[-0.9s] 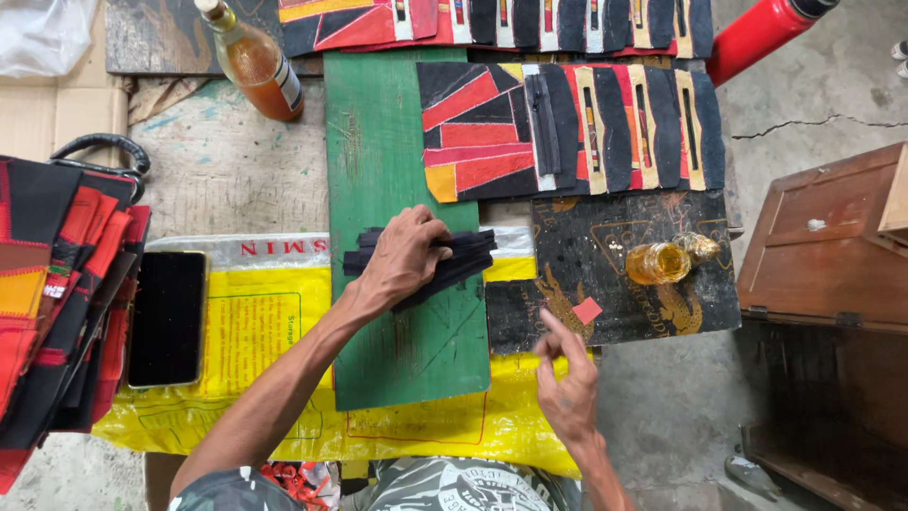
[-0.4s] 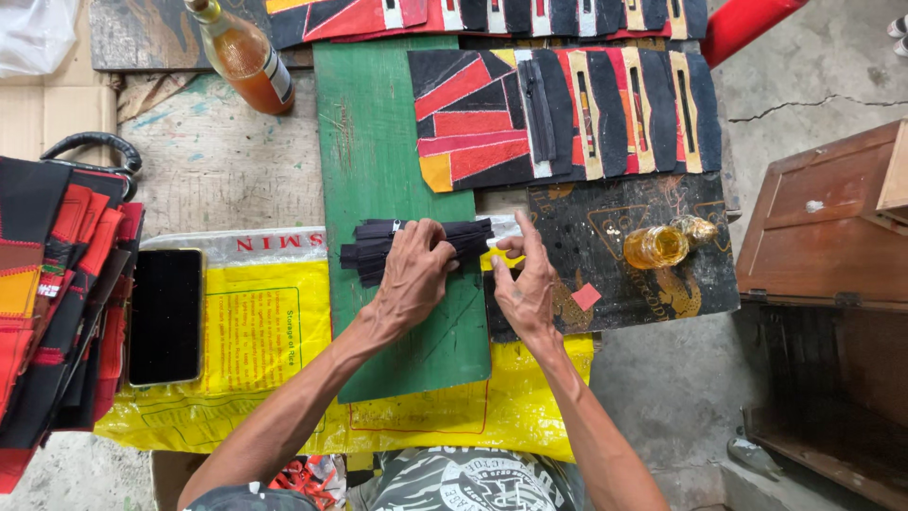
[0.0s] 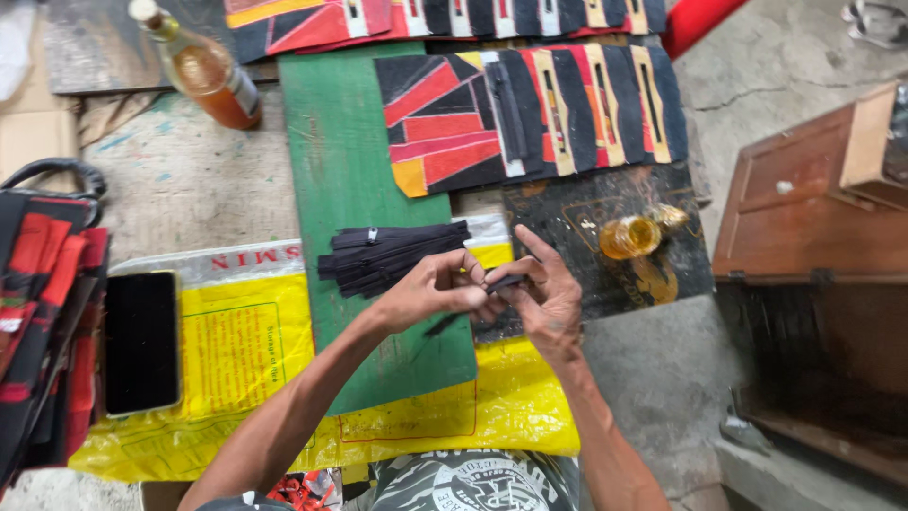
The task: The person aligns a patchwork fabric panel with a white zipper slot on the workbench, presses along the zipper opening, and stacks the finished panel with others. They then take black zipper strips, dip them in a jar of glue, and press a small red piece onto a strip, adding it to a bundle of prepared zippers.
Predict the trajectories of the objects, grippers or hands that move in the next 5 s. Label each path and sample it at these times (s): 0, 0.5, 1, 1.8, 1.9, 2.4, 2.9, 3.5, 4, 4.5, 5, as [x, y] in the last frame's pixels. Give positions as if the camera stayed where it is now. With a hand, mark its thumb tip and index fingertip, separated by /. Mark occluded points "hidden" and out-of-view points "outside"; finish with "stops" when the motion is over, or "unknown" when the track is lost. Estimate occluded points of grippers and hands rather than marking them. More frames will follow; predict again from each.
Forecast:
black zipper strip: [482, 294] [567, 318] [569, 322] [541, 329] [541, 331] [540, 330] [539, 329] [537, 331] [547, 324] stops
left hand: [476, 290]/[484, 289] [574, 320]/[564, 325] [563, 323]/[553, 330] [502, 334]/[501, 315] [502, 336]/[501, 315] [503, 338]/[501, 315] [503, 339]/[503, 319] [513, 322]/[515, 292] [511, 320]/[541, 278] stops
right hand: [499, 287]/[522, 230] [638, 348]/[679, 324] [613, 352]/[642, 319] [595, 346]/[622, 315] [591, 339]/[622, 314] [553, 333]/[613, 311] [529, 336]/[606, 310] [500, 348]/[584, 308] [641, 291]/[648, 253] [639, 273]/[629, 247] [656, 296]/[655, 253]

